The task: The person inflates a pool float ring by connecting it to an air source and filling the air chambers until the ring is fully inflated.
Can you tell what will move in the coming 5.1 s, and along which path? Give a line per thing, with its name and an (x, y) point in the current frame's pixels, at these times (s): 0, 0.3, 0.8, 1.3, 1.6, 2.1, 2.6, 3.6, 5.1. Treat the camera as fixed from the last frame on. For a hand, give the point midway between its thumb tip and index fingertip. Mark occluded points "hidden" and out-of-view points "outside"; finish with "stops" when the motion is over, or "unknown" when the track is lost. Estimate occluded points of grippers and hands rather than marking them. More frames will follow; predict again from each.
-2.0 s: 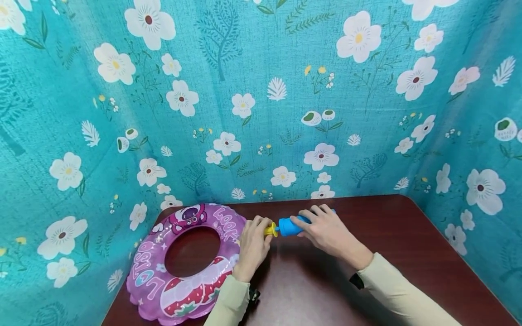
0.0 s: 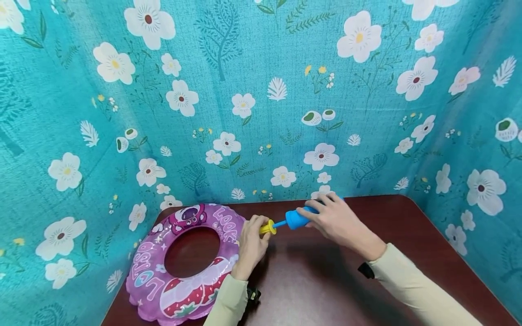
blue hand air pump with yellow nozzle: (300, 217) (288, 222) (313, 217) (290, 223) (288, 223) (307, 216) (288, 223) (288, 224) (304, 214)
right hand: (308, 219) (294, 224) (323, 219) (295, 225) (295, 225) (315, 218) (293, 224) (295, 226) (314, 214)

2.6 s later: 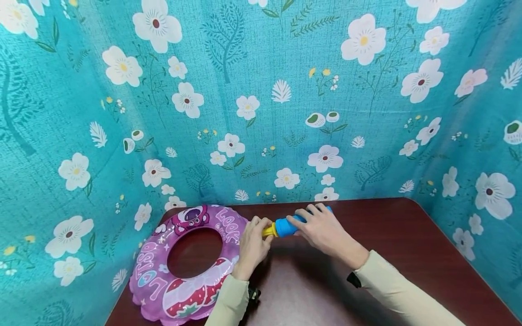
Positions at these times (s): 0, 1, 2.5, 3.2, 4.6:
blue hand air pump with yellow nozzle: (291, 225) (292, 226) (307, 216) (294, 221) (304, 218)
right hand: (296, 226) (299, 227) (318, 216) (302, 221) (313, 219)

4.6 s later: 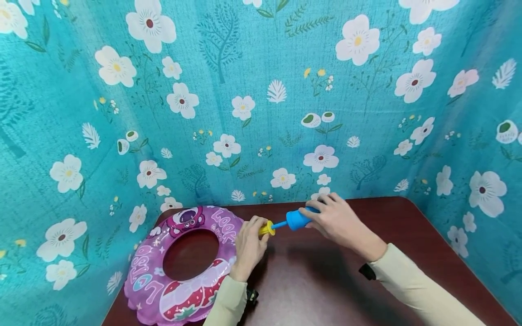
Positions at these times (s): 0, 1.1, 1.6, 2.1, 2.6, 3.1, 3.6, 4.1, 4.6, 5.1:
blue hand air pump with yellow nozzle: (300, 218) (285, 223) (283, 222) (284, 224) (285, 227) (285, 225) (284, 218) (282, 217) (284, 220) (285, 221)
left hand: (275, 228) (267, 228) (250, 235) (244, 237) stops
right hand: (309, 219) (289, 225) (287, 224) (282, 228) (276, 231) (273, 231) stops

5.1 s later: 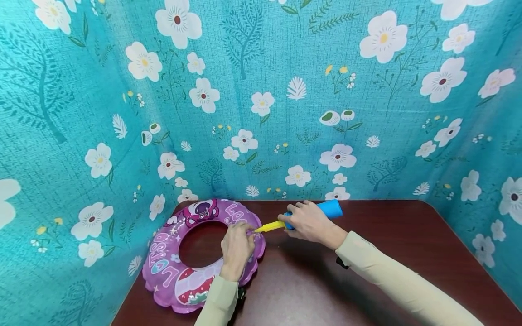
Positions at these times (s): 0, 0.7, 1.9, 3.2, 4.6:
blue hand air pump with yellow nozzle: (300, 218) (303, 217) (363, 217) (413, 242) (419, 245)
right hand: (286, 226) (289, 223) (355, 217) (407, 227) (415, 228)

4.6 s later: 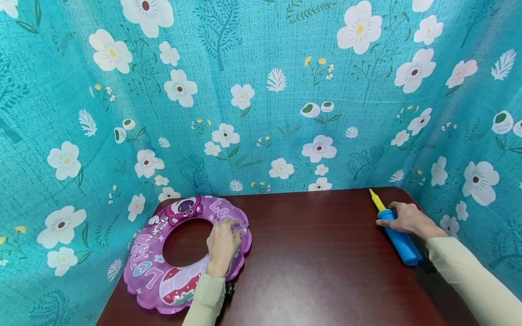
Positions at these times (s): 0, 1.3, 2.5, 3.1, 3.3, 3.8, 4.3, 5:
right hand: (392, 214) (351, 199) (287, 205) (262, 215) (256, 219) (250, 224) stops

